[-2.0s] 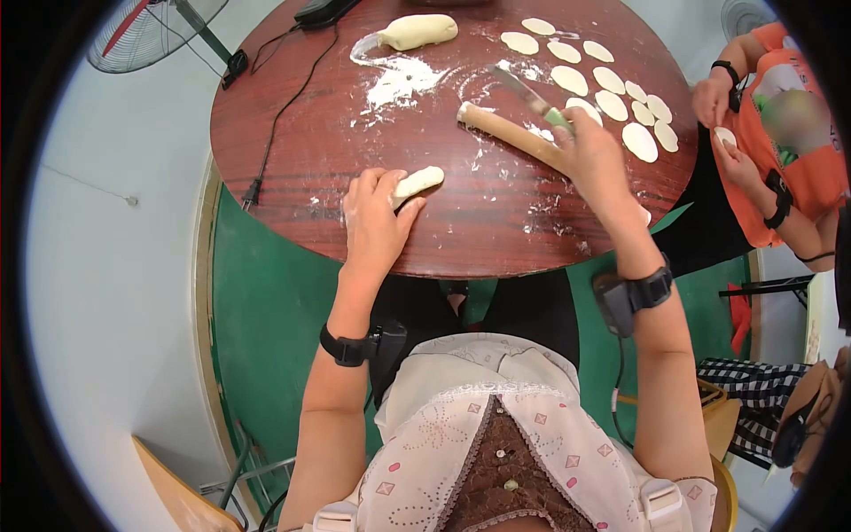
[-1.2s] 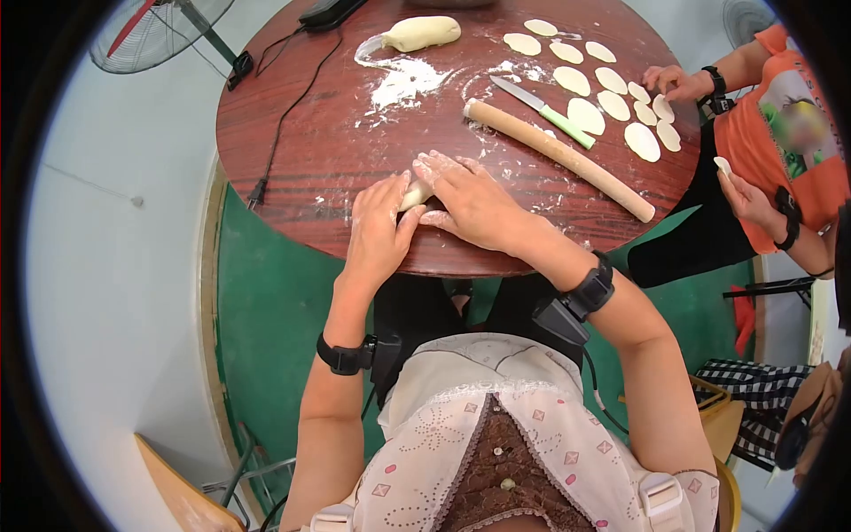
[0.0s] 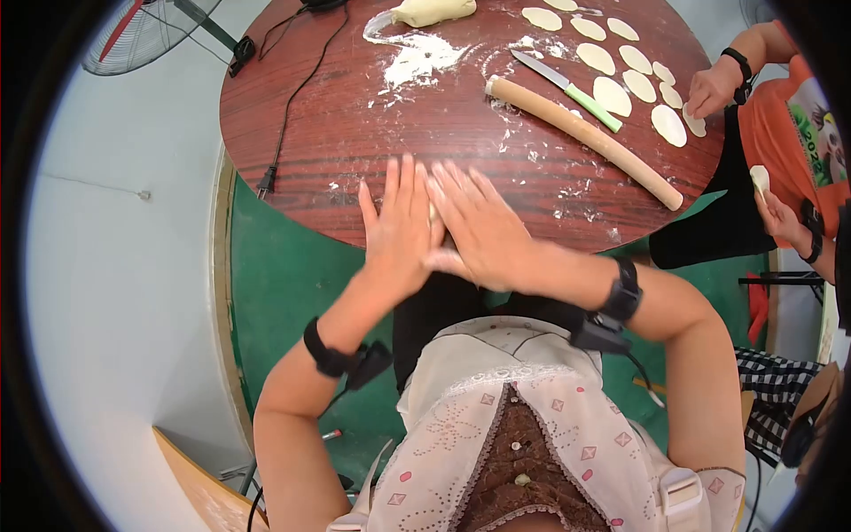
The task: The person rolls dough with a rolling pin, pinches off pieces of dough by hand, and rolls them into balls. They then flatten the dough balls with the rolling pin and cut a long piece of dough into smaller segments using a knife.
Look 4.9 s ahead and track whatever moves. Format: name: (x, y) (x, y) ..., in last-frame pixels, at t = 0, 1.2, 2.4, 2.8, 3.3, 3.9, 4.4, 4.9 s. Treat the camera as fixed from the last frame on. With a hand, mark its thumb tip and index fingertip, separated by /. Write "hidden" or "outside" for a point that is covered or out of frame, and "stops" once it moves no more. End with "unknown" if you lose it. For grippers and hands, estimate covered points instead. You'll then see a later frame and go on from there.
long thin dough log: (432, 213) hidden (433, 138) (417, 142) (421, 153) (417, 149) (425, 175) (419, 176)
left hand: (434, 214)/(417, 166) (468, 255)/(435, 156) (456, 223)/(428, 133) (300, 58)/(326, 73) (304, 107)/(327, 99) (273, 187)/(295, 153) (260, 238)/(278, 197) (263, 248)/(272, 210)
right hand: (424, 254)/(433, 175) (433, 235)/(449, 156) (415, 185)/(430, 125) (353, 110)/(373, 70) (360, 180)/(371, 124) (349, 168)/(359, 118) (374, 238)/(369, 181) (363, 234)/(354, 182)

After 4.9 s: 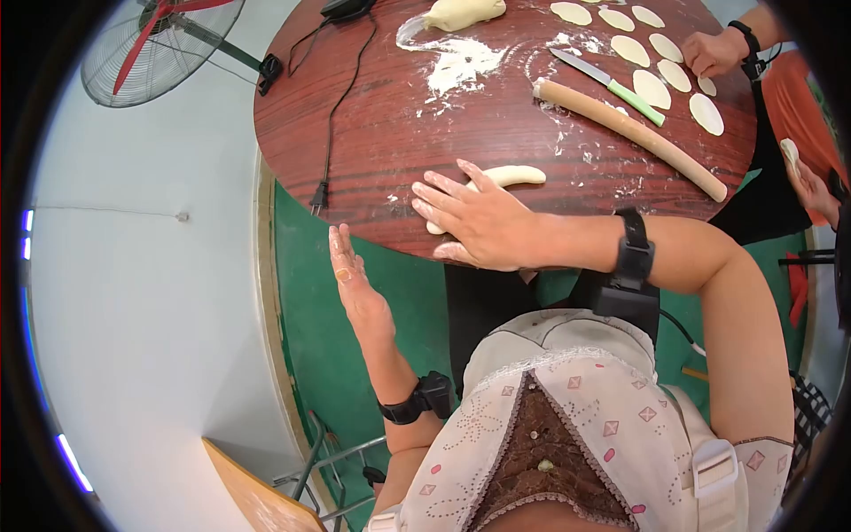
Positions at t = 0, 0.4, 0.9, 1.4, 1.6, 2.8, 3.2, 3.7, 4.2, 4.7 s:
long thin dough log: (480, 185) (459, 161) (459, 151) (457, 141) (491, 178) (463, 181) (452, 165) (461, 188) (510, 204) (490, 198)
left hand: (332, 270)/(332, 227) (333, 274)/(327, 229) (352, 264)/(343, 212) (379, 260)/(354, 208) (381, 262)/(361, 214) (487, 197)/(437, 154) (485, 186)/(422, 135) (473, 208)/(413, 158) (365, 227)/(331, 201) unknown
right hand: (429, 246)/(415, 195) (395, 179)/(403, 126) (400, 173)/(406, 118) (403, 160)/(409, 105) (458, 238)/(454, 165) (452, 166)/(439, 130) (449, 139)/(439, 104) (467, 156)/(456, 117) (456, 256)/(441, 204) (428, 246)/(408, 200)

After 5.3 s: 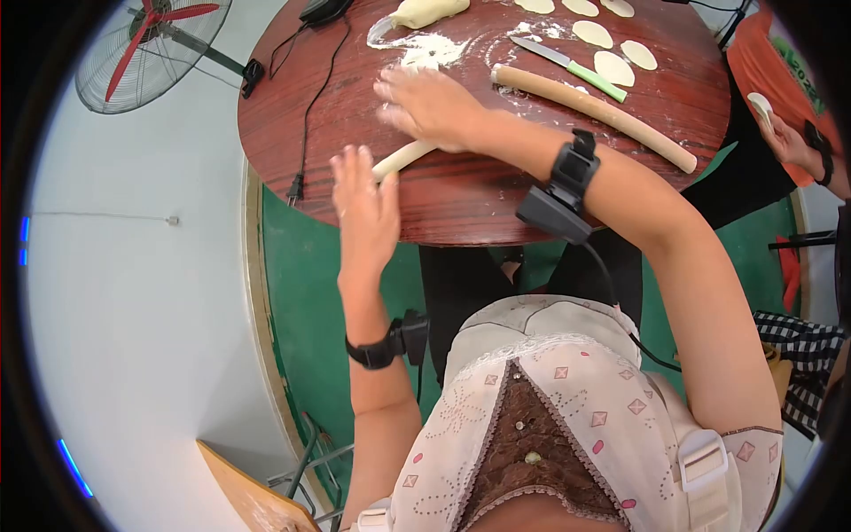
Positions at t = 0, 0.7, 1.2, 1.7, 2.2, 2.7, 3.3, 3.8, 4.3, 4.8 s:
long thin dough log: (412, 152) (418, 154) (435, 167) (436, 171) (424, 173) (407, 163) (389, 142) (389, 136) (399, 155) (417, 167)
left hand: (387, 178)/(360, 149) (428, 195)/(383, 151) (325, 170)/(306, 152) (320, 200)/(299, 181) (314, 225)/(294, 206) (320, 242)/(298, 223) (365, 126)/(347, 113) (401, 143)/(354, 121) (426, 172)/(366, 129) (317, 168)/(281, 154)
right hand: (388, 132)/(376, 99) (399, 126)/(393, 94) (399, 203)/(388, 159) (397, 223)/(383, 175) (374, 205)/(359, 180) (357, 198)/(339, 172) (364, 127)/(360, 98) (377, 137)/(369, 103) (401, 152)/(389, 123) (370, 198)/(357, 156)

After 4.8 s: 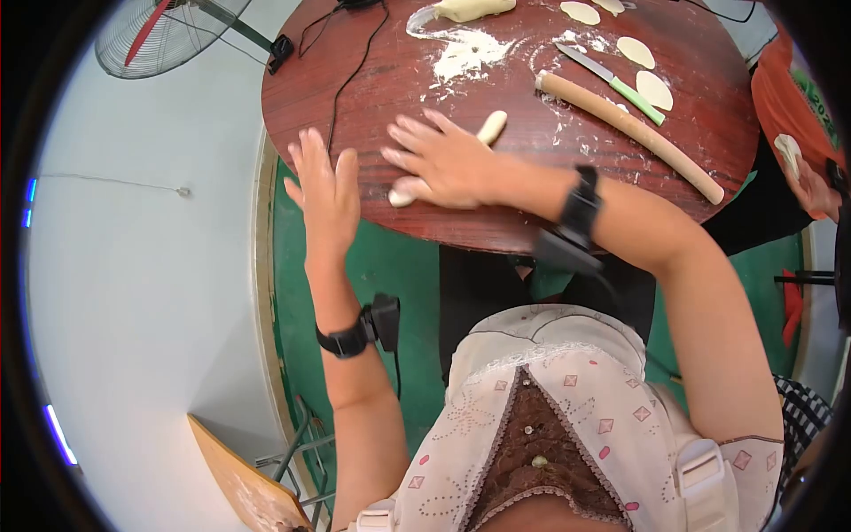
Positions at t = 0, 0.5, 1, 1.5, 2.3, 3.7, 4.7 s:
green-handled knife: (614, 81) (614, 81) (614, 81) (614, 81) (614, 81) (614, 81) (517, 136)
long thin dough log: (452, 165) (447, 156) (439, 147) (452, 158) (439, 149) (442, 157) (444, 161)
left hand: (350, 155)/(310, 136) (327, 227)/(295, 206) (326, 261)/(295, 232) (342, 264)/(311, 236) unknown
right hand: (401, 192)/(390, 147) (387, 172)/(375, 134) (353, 152)/(356, 120) (365, 208)/(363, 160) (354, 164)/(358, 118) (626, 90)/(627, 82) (550, 173)/(529, 132)

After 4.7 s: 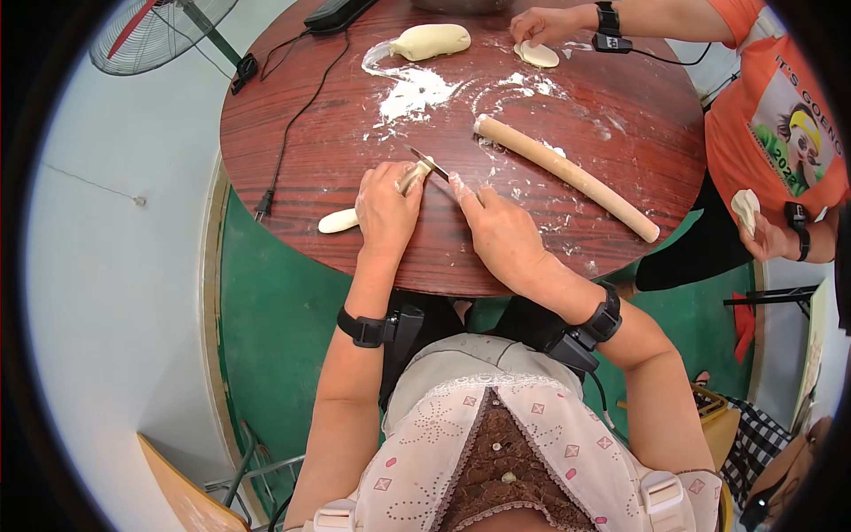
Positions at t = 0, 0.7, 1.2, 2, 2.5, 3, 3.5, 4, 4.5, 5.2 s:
green-handled knife: (449, 180) (440, 185) (465, 182) (593, 130) stops
long thin dough log: (380, 201) (379, 203) (333, 170) (327, 148) stops
small dough piece: hidden hidden (435, 169) (440, 172) (481, 139) (480, 97) (480, 96) (480, 102) (471, 108) (421, 104)
left hand: (418, 178)/(410, 169) (419, 179)/(412, 169) (362, 138)/(352, 130) (441, 169)/(440, 159) (472, 126)/(483, 122) (467, 89)/(477, 93) (470, 90)/(477, 88) (468, 92)/(479, 99) (464, 98)/(463, 103) (420, 99)/(414, 90)
right hand: (478, 217)/(460, 177) (468, 221)/(450, 187) (490, 213)/(474, 162) (587, 138)/(596, 113) (473, 150)/(480, 135) (472, 108)/(474, 83) (476, 109)/(473, 86) (475, 112)/(472, 92) (501, 108)/(511, 95) (523, 148)/(530, 129)

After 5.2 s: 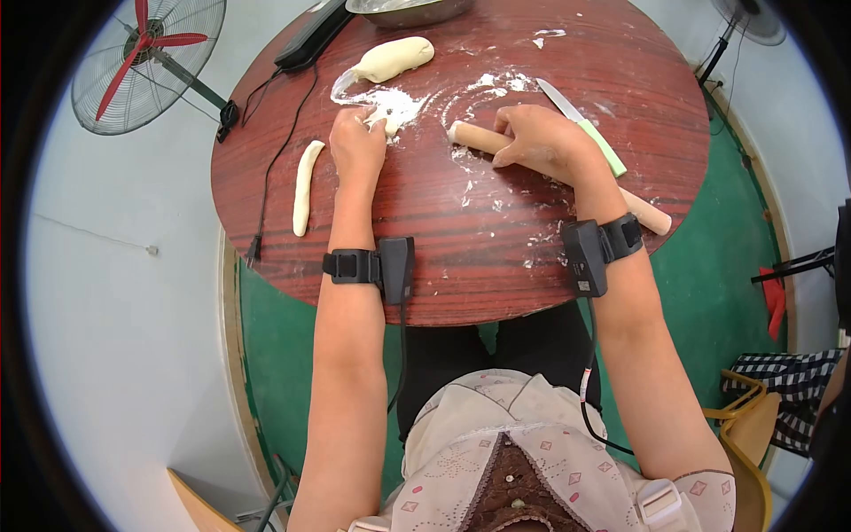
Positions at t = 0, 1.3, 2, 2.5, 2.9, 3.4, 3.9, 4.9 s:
small dough piece: (386, 126) (468, 148) (454, 165) (454, 165) (461, 157) (469, 167) stops
wooden rolling pin: (565, 169) (569, 148) (511, 166) (512, 160) (513, 150) (543, 163) (522, 171) (526, 159)
left hand: (384, 122)/(377, 113) (459, 153)/(461, 147) (426, 184)/(426, 180) (423, 185)/(418, 183) (461, 175)/(440, 168) (458, 178)/(465, 168) (455, 199)/(451, 180) (461, 199)/(462, 177)
right hand: (498, 154)/(504, 132) (511, 133)/(522, 110) (471, 163)/(461, 136) (473, 155)/(473, 131) (490, 154)/(496, 130) (516, 165)/(518, 146) (489, 167)/(486, 146) (504, 168)/(508, 145)

